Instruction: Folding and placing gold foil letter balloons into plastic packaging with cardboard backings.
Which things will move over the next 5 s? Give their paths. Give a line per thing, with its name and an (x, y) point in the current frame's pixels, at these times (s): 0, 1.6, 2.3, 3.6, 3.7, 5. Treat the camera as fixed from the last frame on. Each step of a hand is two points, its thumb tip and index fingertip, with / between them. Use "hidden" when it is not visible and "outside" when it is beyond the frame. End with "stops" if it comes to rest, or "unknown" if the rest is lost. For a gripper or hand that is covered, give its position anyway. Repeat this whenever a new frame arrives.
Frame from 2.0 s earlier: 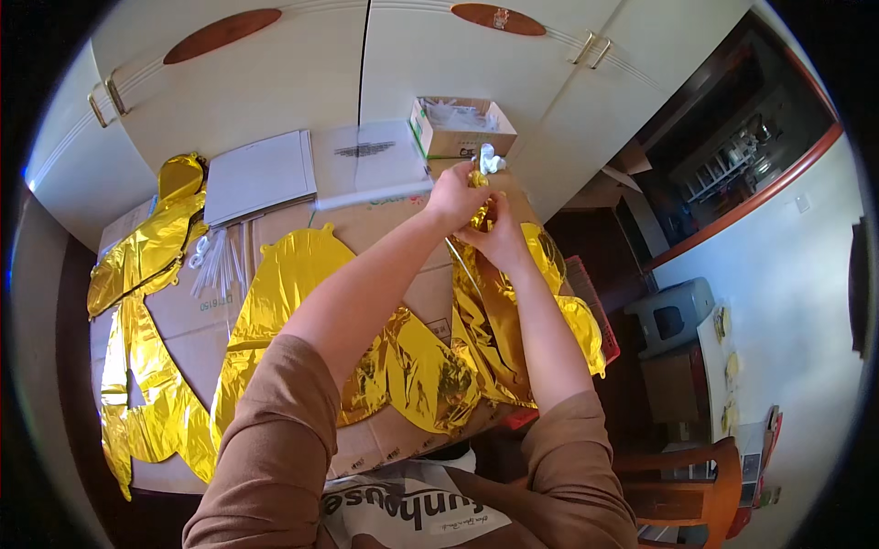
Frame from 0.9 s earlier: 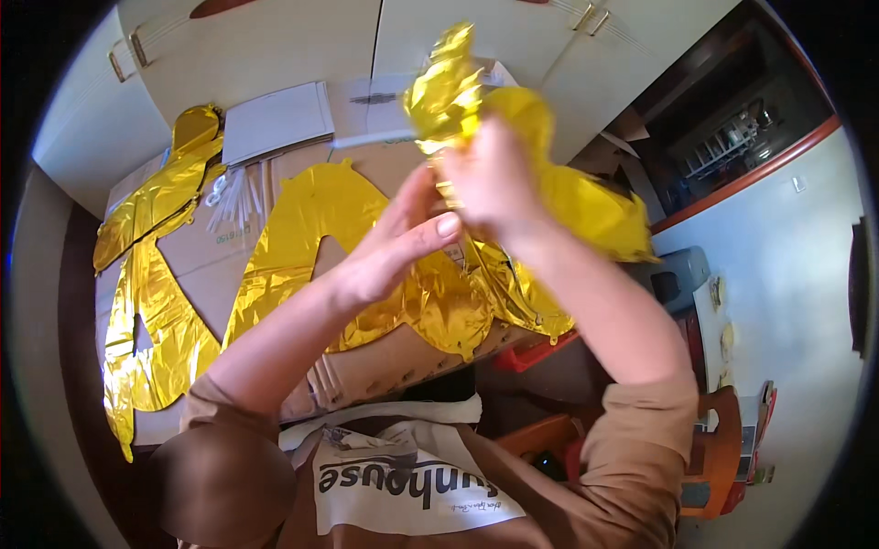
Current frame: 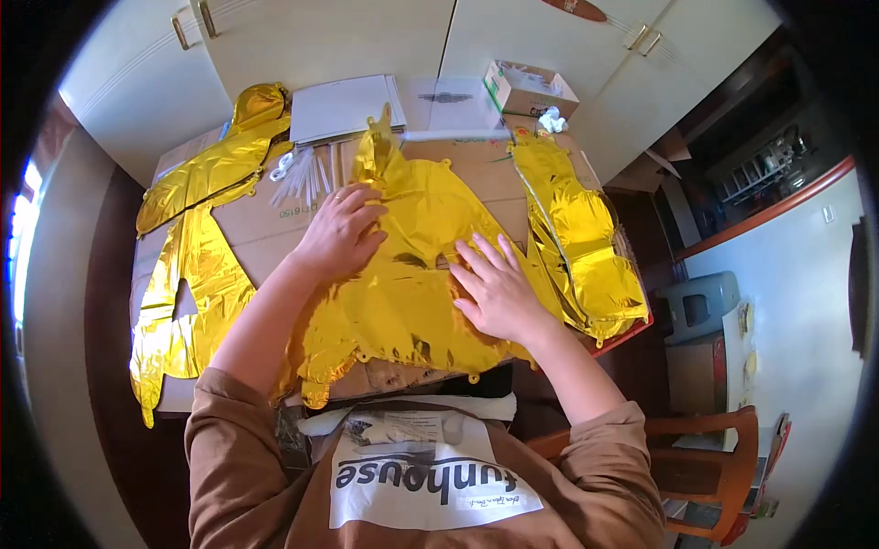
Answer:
wide gold foil letter balloon: (396, 285) (422, 277) stops
folded gold foil letter balloon: (577, 233) (572, 230) (575, 238) (567, 166) (577, 171) (575, 234)
left hand: (378, 235)/(382, 205) (554, 321)/(555, 294) (528, 306)/(550, 265) (497, 116)/(523, 98) (516, 121)/(532, 106) (520, 165)/(531, 166)
right hand: (458, 303)/(454, 267) (580, 307)/(594, 291) (566, 324)/(574, 314) (606, 269)/(622, 227) (640, 271)/(673, 215) (610, 302)/(609, 289)

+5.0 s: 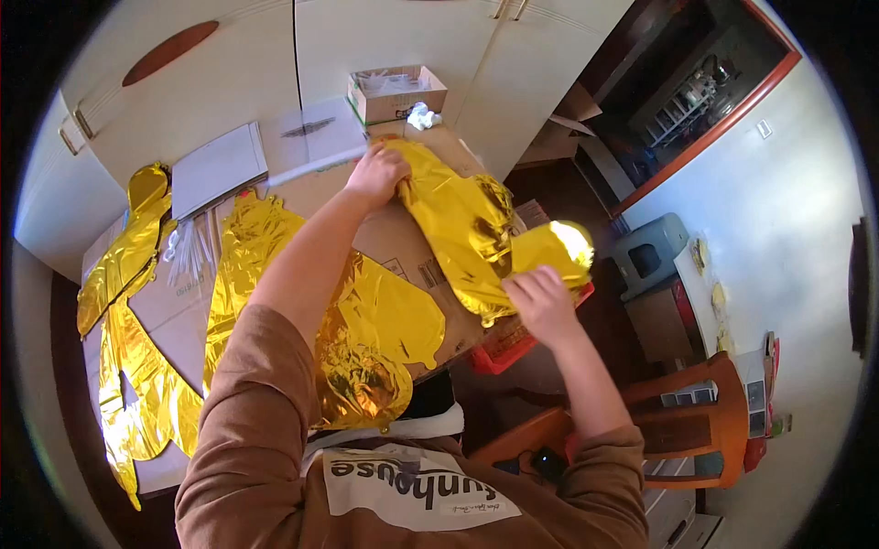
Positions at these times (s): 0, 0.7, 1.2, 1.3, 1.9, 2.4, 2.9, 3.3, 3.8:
left hand: (396, 175)/(408, 172) (212, 324)/(214, 295) (256, 397)/(243, 368) (255, 399)/(243, 370) (252, 395)/(241, 367) (251, 393)/(240, 366) (155, 268)/(150, 259) (183, 210)/(180, 204) (162, 201)/(160, 209)
right hand: (515, 295)/(510, 282) (419, 330)/(417, 278) (364, 280)/(361, 256) (365, 281)/(362, 257) (357, 271)/(354, 249) (357, 272)/(352, 250) (352, 262)/(351, 240) (247, 251)/(244, 237) (234, 272)/(234, 264)

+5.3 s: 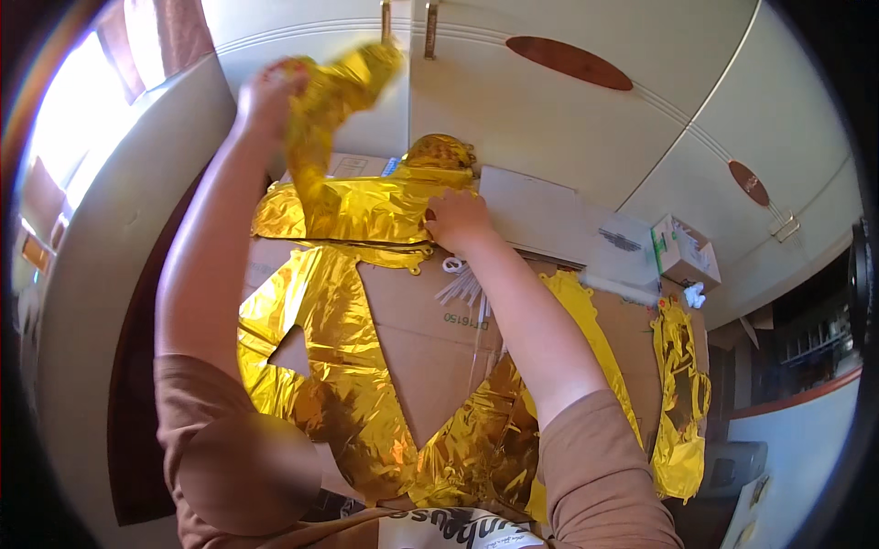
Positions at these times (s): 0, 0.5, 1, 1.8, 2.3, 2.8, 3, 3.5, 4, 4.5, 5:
wide gold foil letter balloon: (511, 419) (511, 419) (511, 419) (511, 419) (511, 419) (511, 419) (511, 419) (511, 419) (577, 483) (578, 478) (581, 471)
narrow gold foil letter balloon: (323, 110) (123, 157) (709, 381) (572, 408) (550, 408) (555, 421) (554, 423) (559, 434) stops
right hand: (430, 226)/(434, 211) (429, 175)/(461, 103) (791, 343)/(774, 277) (596, 519)/(598, 507) (550, 502)/(550, 489) (547, 505)/(548, 494) (545, 508)/(547, 497) (577, 538)/(591, 529) (563, 506)/(558, 500) (572, 516)/(571, 510) (574, 510)/(572, 505)

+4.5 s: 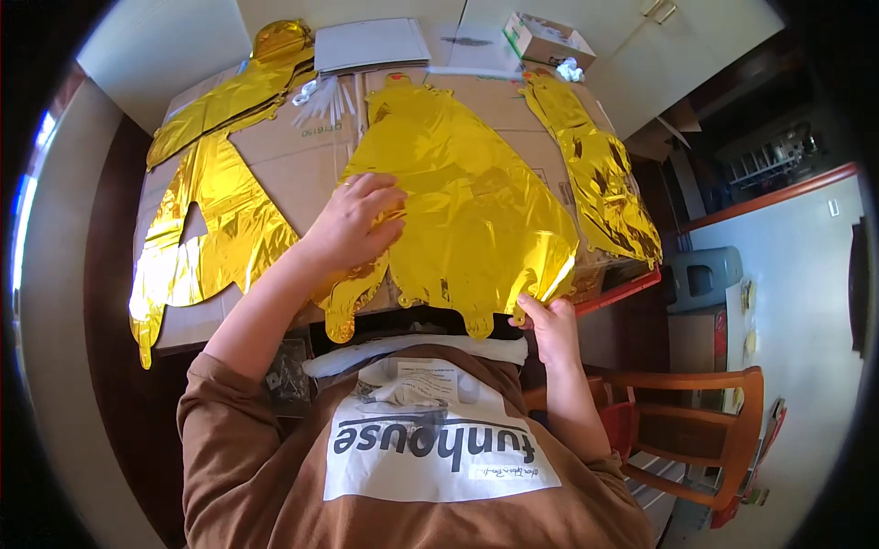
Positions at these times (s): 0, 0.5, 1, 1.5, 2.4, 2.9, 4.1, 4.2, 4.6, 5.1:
wide gold foil letter balloon: (494, 240) (497, 234) (503, 238) (452, 260) (452, 289) (450, 290) stops
narrow gold foil letter balloon: (442, 199) (447, 197) (450, 196) (447, 202) (436, 190) (436, 188) (436, 190) (435, 189) (434, 186) (429, 182)
left hand: (396, 224)/(401, 195) (420, 233)/(425, 205) (418, 235)/(428, 206) (412, 233)/(428, 205) (464, 250)/(485, 226) stops
right hand: (519, 296)/(517, 292) (519, 290)/(515, 287) (524, 284)/(526, 285) (496, 273)/(494, 260) (474, 266)/(475, 238) (487, 298)/(482, 263) (496, 312)/(486, 297) (496, 313)/(488, 298) (512, 182)/(518, 172) (488, 152)/(504, 145)

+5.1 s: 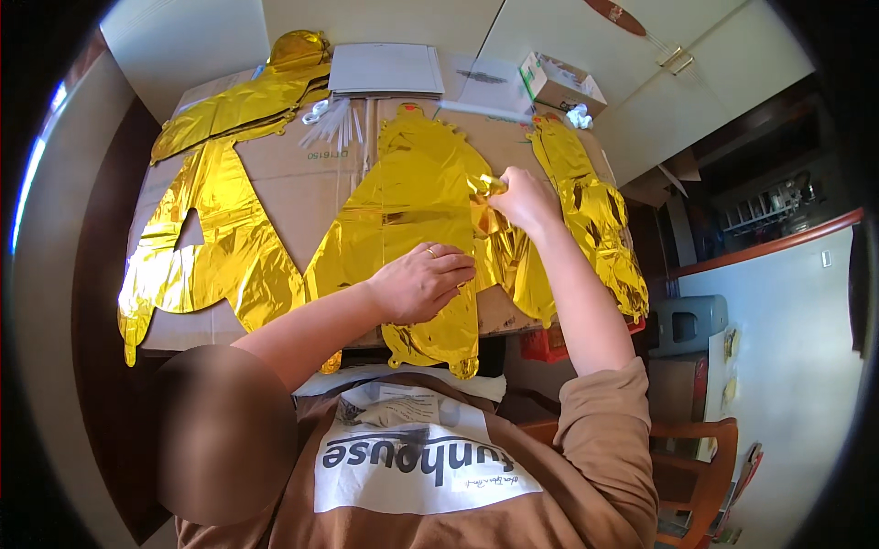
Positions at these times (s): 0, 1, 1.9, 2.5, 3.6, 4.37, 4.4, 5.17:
left hand: (456, 292)/(473, 271) (457, 291)/(472, 273) (454, 290)/(470, 270) (440, 195)/(455, 182) (446, 194)/(456, 184) (366, 244)/(369, 222) stops
right hand: (491, 195)/(507, 190) (481, 173)/(484, 180) (461, 224)/(456, 203) (454, 226)/(450, 202) (474, 228)/(467, 212) (469, 227)/(465, 210) (470, 226)/(466, 210) (476, 226)/(472, 208)

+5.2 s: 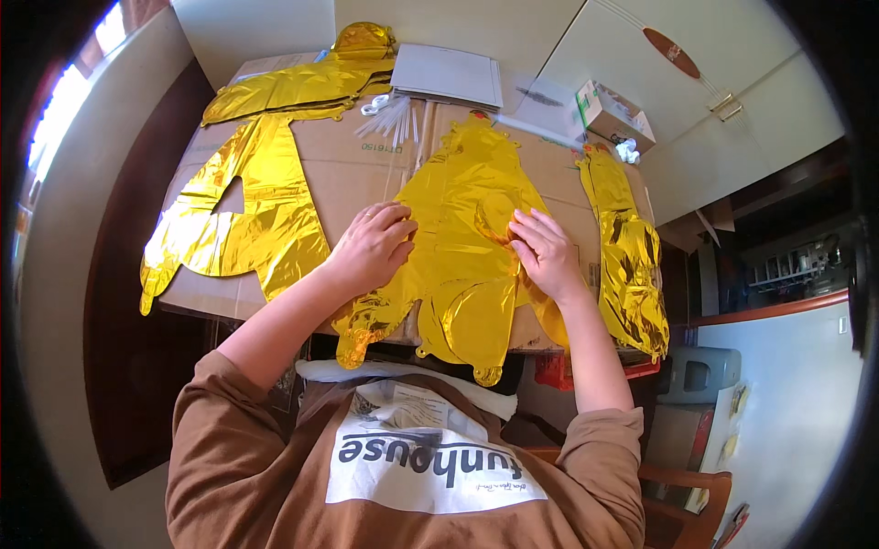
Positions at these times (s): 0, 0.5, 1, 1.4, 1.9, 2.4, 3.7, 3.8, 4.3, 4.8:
left hand: (406, 244)/(413, 224) (407, 244)/(413, 225) (433, 222)/(438, 206) (429, 228)/(437, 210) (429, 223)/(440, 202) (431, 223)/(441, 201) (447, 229)/(454, 203) (470, 248)/(481, 211) (486, 292)/(497, 218) (485, 290)/(497, 219)
right hand: (516, 243)/(514, 226) (513, 241)/(512, 224) (513, 240)/(510, 224) (513, 242)/(511, 224) (514, 242)/(512, 224) (513, 240)/(511, 223) (513, 240)/(512, 223) (513, 241)/(512, 224) (521, 237)/(523, 220) (565, 324)/(586, 331)

